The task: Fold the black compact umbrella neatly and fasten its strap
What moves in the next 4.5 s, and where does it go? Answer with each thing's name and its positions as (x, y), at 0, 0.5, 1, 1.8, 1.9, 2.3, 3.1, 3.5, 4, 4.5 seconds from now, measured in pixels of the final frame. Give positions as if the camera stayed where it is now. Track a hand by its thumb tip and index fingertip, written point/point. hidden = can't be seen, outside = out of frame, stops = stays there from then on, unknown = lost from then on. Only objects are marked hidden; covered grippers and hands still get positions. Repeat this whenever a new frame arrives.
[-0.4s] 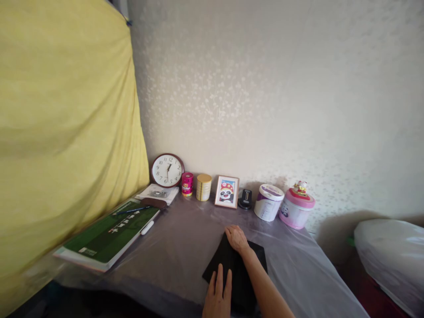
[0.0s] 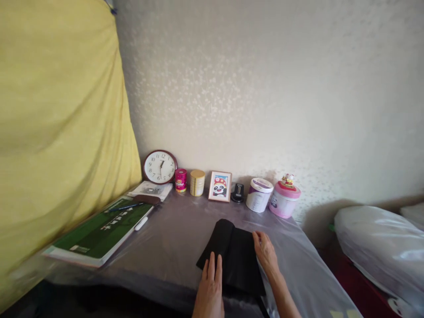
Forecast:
left hand: (210, 299)/(220, 258) (210, 302)/(218, 258) (214, 298)/(214, 261) (221, 285)/(223, 261) (222, 288)/(220, 259) (217, 291)/(220, 258) (215, 292)/(220, 256) (213, 290)/(218, 254) (214, 291)/(217, 255) (216, 287)/(216, 263)
right hand: (253, 235)/(251, 234) (249, 253)/(246, 253) (221, 232)/(220, 233) (208, 239)/(204, 245) (206, 242)/(202, 249) (211, 244)/(207, 248) (237, 222)/(236, 219) (249, 249)/(248, 252) (235, 235)/(233, 236) (217, 231)/(216, 229)

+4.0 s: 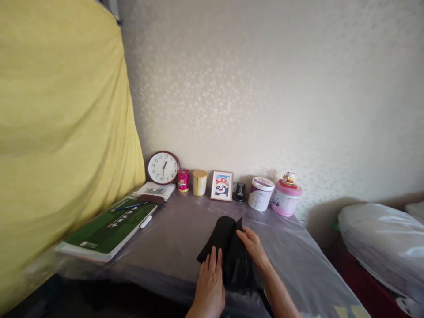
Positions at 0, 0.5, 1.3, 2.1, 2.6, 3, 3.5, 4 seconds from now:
left hand: (217, 285)/(220, 251) (219, 282)/(219, 259) (224, 272)/(226, 253) (224, 281)/(222, 251) (211, 289)/(218, 249) stops
right hand: (237, 231)/(235, 232) (219, 228)/(218, 227) (212, 235)/(207, 237) (219, 220)/(215, 221) (256, 236)/(252, 238) (251, 240)/(249, 244) (246, 237)/(243, 241) (224, 219)/(221, 223)

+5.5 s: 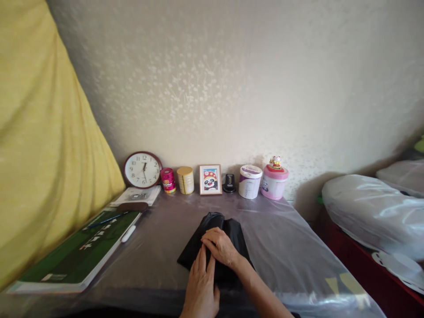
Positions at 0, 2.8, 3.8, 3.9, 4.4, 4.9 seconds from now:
black compact umbrella: (216, 252) (228, 248) (230, 250) stops
left hand: (209, 291)/(213, 253) (213, 286)/(204, 247) (216, 286)/(209, 246) (213, 285)/(211, 248) (217, 288)/(212, 261) (225, 278)/(222, 250)
right hand: (205, 239)/(200, 240) (245, 254)/(240, 249) (231, 226)/(230, 221) (225, 224)/(224, 219) (212, 231)/(212, 225) (208, 234)/(204, 236)

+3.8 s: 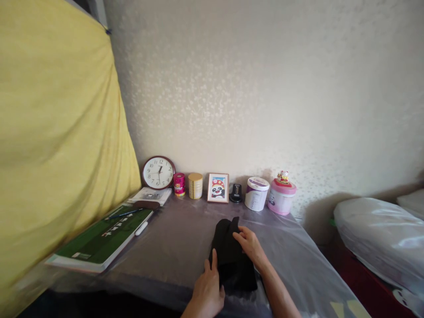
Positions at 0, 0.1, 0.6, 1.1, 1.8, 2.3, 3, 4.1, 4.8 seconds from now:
left hand: (216, 289)/(213, 250) (213, 288)/(214, 253) (216, 292)/(214, 266) (225, 284)/(224, 256) (222, 282)/(221, 256) (222, 279)/(220, 255) stops
right hand: (235, 233)/(234, 229) (229, 230)/(228, 226) (216, 236)/(217, 231) (213, 239)/(209, 240) (219, 227)/(214, 226) (242, 225)/(238, 225) (230, 222)/(227, 221) (218, 225)/(215, 230) (250, 241)/(249, 243)

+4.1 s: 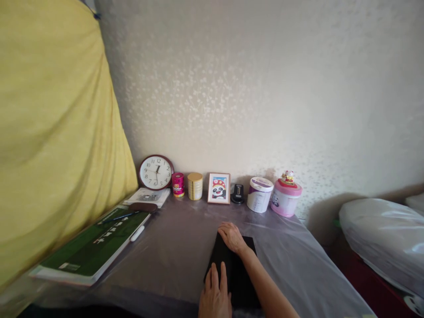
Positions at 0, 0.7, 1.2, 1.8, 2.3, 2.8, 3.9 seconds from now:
left hand: (224, 293)/(222, 264) (223, 293)/(220, 262) (216, 314)/(216, 265) (217, 312)/(217, 282) (216, 296)/(210, 272) (221, 305)/(225, 269) (219, 314)/(223, 264)
right hand: (220, 230)/(217, 235) (254, 247)/(253, 249) (244, 249)/(242, 245) (218, 244)/(218, 236) (215, 250)/(214, 243) (217, 250)/(211, 249) (229, 237)/(233, 229)

